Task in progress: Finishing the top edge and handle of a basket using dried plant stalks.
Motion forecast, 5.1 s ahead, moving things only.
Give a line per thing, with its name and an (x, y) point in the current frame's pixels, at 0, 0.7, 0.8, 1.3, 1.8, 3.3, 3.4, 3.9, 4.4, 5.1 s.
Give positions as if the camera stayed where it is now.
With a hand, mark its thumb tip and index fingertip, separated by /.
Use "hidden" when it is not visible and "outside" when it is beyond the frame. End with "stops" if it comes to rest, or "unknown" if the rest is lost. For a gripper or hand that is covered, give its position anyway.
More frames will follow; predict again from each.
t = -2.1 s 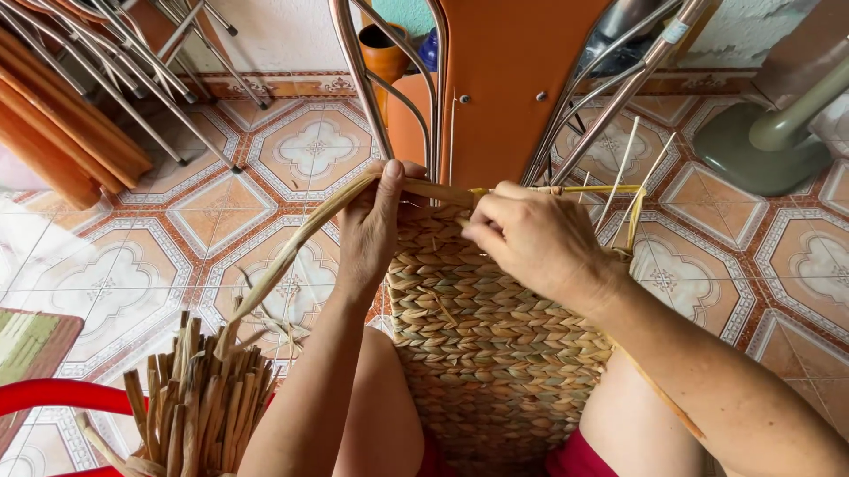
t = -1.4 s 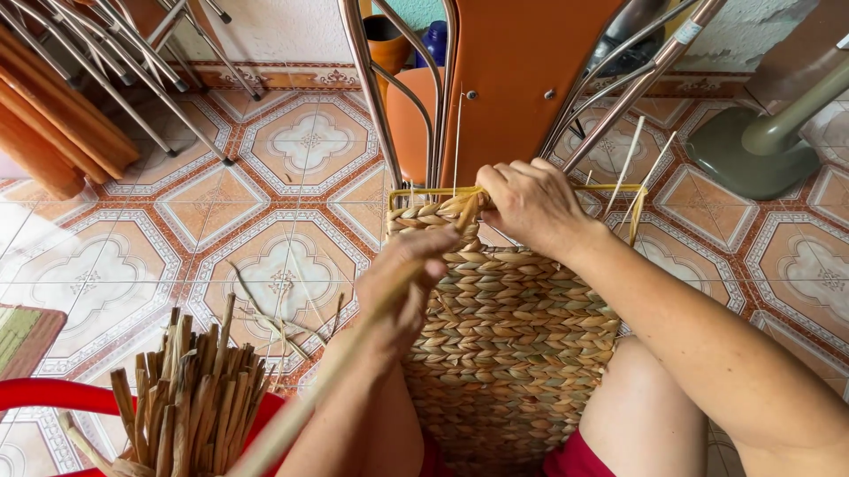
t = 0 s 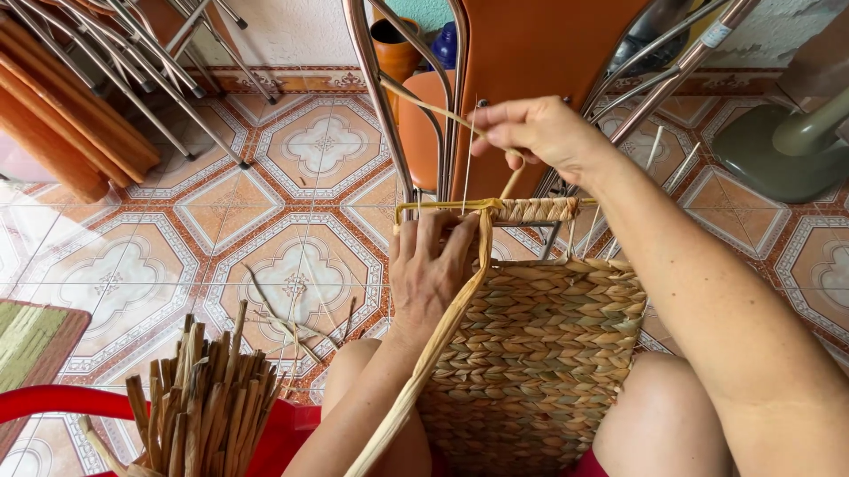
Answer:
thick pale dried stalk: (427, 358) (427, 358) (427, 358) (427, 358) (427, 358) (368, 347) (307, 325) (294, 322) (304, 304) (336, 246)
thin brown dried stalk: (444, 113) (482, 178) (491, 194) (489, 197) hidden (307, 258) (306, 269) (469, 134) (448, 227) (419, 351)
left hand: (470, 241)/(469, 212) (472, 245)/(468, 210) (468, 244)/(468, 212) (477, 256)/(475, 213) (454, 208)/(450, 205) (417, 253)/(426, 246) (422, 268)/(432, 261) (466, 210)/(473, 207) (439, 205)/(454, 193) (396, 256)/(386, 248)
right hand: (489, 125)/(473, 110) (499, 169)/(488, 170) (508, 179)/(495, 181) (502, 188)/(487, 192) (482, 202)/(472, 208) (479, 224)/(478, 214) (466, 226)/(463, 215) (474, 201)/(477, 192) (466, 190)/(468, 186) (452, 193)/(458, 190)

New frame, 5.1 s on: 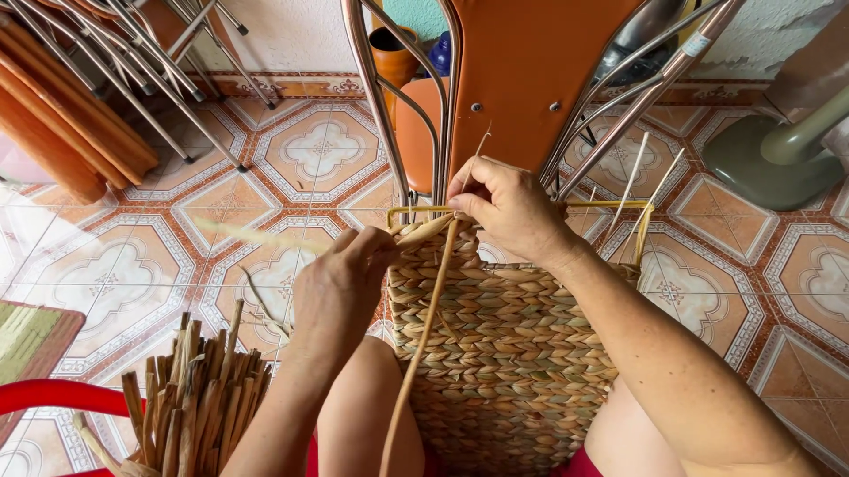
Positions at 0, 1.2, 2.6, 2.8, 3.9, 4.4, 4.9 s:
thick pale dried stalk: (338, 248) (311, 287) (372, 263) (371, 263) (282, 285) (344, 107) (277, 243)
thin brown dried stalk: (418, 351) (386, 108) (397, 227) (398, 226) (218, 134) (396, 226) (343, 286)
left hand: (396, 258)/(386, 251) (435, 207)/(424, 211) (383, 238)/(371, 232) (374, 243)/(369, 240) (404, 211)/(407, 204) (406, 224)/(406, 220) (371, 224)/(367, 232)
right hand: (451, 198)/(456, 195) (445, 206)/(447, 196) (434, 197)/(438, 198) (434, 194)/(436, 196) (421, 201)/(423, 197) (427, 197)/(425, 196) (414, 200)/(420, 199)

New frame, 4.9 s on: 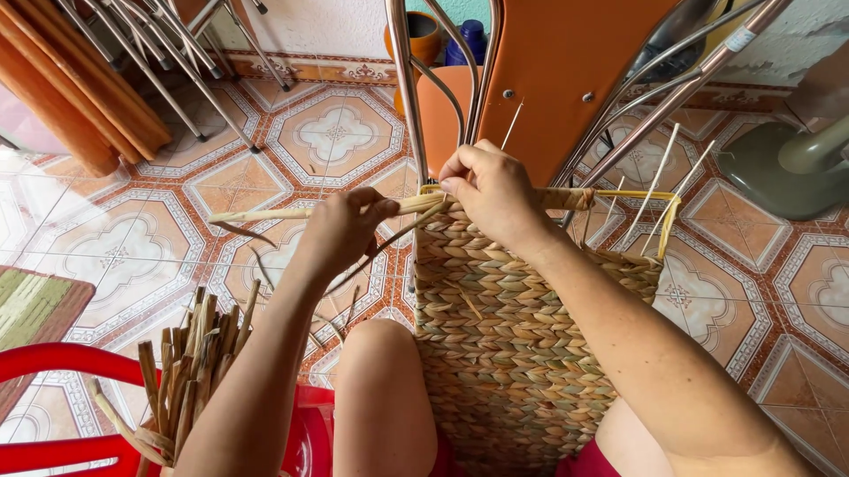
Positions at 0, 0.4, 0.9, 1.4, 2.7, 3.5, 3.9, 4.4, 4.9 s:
thick pale dried stalk: (305, 213) (291, 238) (415, 212) (404, 267) (410, 268) (410, 268) (424, 225) (318, 249) (364, 269)
thin brown dried stalk: (365, 262) (256, 272) (361, 145) (387, 180) (419, 203) (383, 184) (341, 145) (379, 134) (489, 241)
left hand: (395, 204)/(388, 212) (416, 221)/(404, 213) (414, 223)/(399, 217) (423, 200)/(437, 194) (395, 190)/(408, 201) (339, 169)/(342, 152) (430, 245)/(416, 230) (425, 202)/(415, 197) (428, 214)/(435, 198)
right hand: (442, 182)/(447, 181) (454, 155)/(445, 158) (425, 188)/(429, 185) (451, 216)/(440, 198) (484, 158)/(472, 161) (406, 203)/(392, 176) (391, 181)/(394, 179) (417, 183)/(415, 181) (427, 219)/(428, 216)

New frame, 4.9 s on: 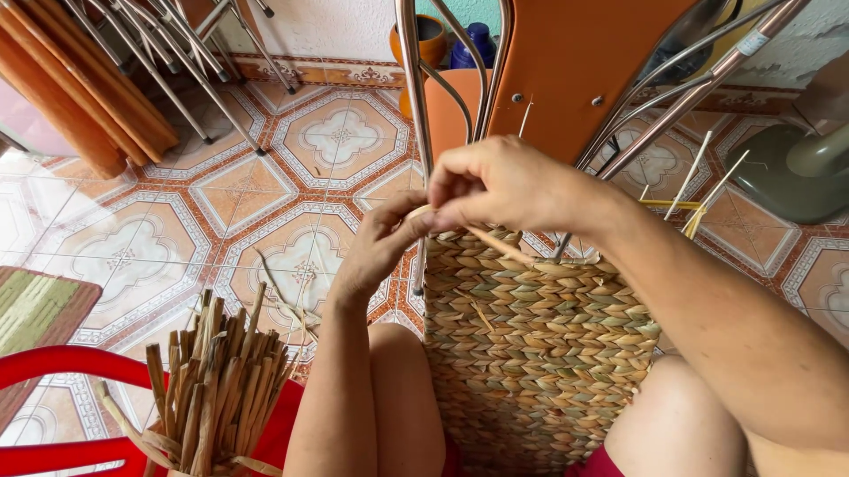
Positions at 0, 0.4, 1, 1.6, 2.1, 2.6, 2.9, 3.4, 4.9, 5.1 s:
thick pale dried stalk: (369, 273) (414, 294) (419, 273) (424, 252) (433, 246) (436, 241) (436, 229) (288, 227) (448, 194) (462, 189)
thin brown dried stalk: (497, 245) (460, 197) (423, 183) (416, 199) (420, 202) (427, 206) hidden hidden hidden hidden
left hand: (434, 216)/(441, 200) (457, 215)/(467, 203) (427, 213)/(421, 218) (422, 209)/(437, 210) (413, 206)/(424, 199) (415, 212)/(422, 211) (455, 236)/(425, 204) (411, 200)/(411, 197) (446, 189)/(455, 201) (440, 191)/(453, 200)
right hand: (434, 222)/(435, 219) (498, 228)/(488, 217) (431, 181)/(433, 174) (433, 207)/(439, 205) (452, 207)/(433, 209) (468, 210)/(439, 206) (491, 204)/(488, 211) (486, 222)/(474, 224) (464, 199)/(467, 214) (483, 195)/(472, 194)

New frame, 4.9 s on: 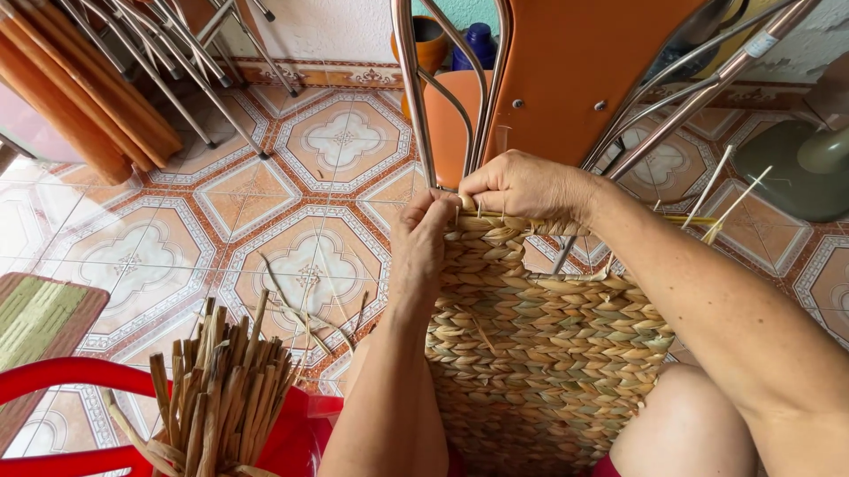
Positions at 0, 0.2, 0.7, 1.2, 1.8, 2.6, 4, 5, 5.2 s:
thick pale dried stalk: (454, 203) (467, 198) (544, 88) (462, 89) (430, 86) (440, 86) (219, 224) (638, 264) (584, 314)
left hand: (451, 197)/(460, 209) (445, 200)/(458, 209) (447, 212)/(458, 208) (450, 219)/(458, 212) (452, 219)/(455, 208) (429, 213)/(445, 208) (428, 215)/(440, 214) (415, 195)/(450, 205) (458, 210)/(462, 221)
right hand: (469, 207)/(473, 221) (488, 202)/(477, 201) (611, 35)/(627, 33) (496, 50)/(492, 72) (454, 172)/(449, 173) (449, 197)/(441, 195) (387, 264)/(277, 156) (619, 426)/(562, 423) unknown

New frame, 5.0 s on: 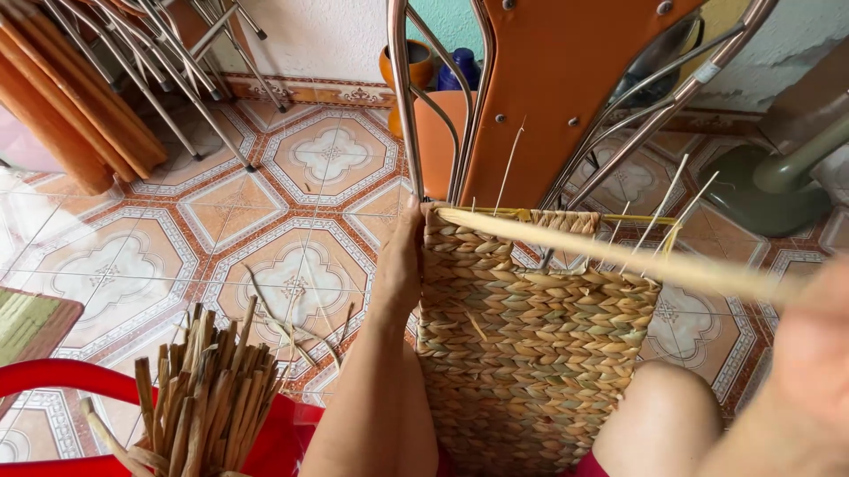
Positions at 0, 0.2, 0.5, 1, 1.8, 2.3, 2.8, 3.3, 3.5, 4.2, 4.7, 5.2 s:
thick pale dried stalk: (624, 258) (574, 312) (541, 347) (524, 355) (512, 363) (507, 361) (515, 304) (523, 297) (521, 293) (463, 278) (447, 224) hidden
left hand: (414, 200)/(446, 211) (454, 215)/(457, 226) (452, 225)/(456, 216) (454, 231)/(462, 220) (427, 217)/(452, 220) (442, 211)/(457, 206) (374, 188)/(385, 192) (414, 208)/(429, 222) (407, 205)/(423, 228) (418, 212)/(449, 220) (425, 212)/(454, 216) (431, 213)/(457, 218)

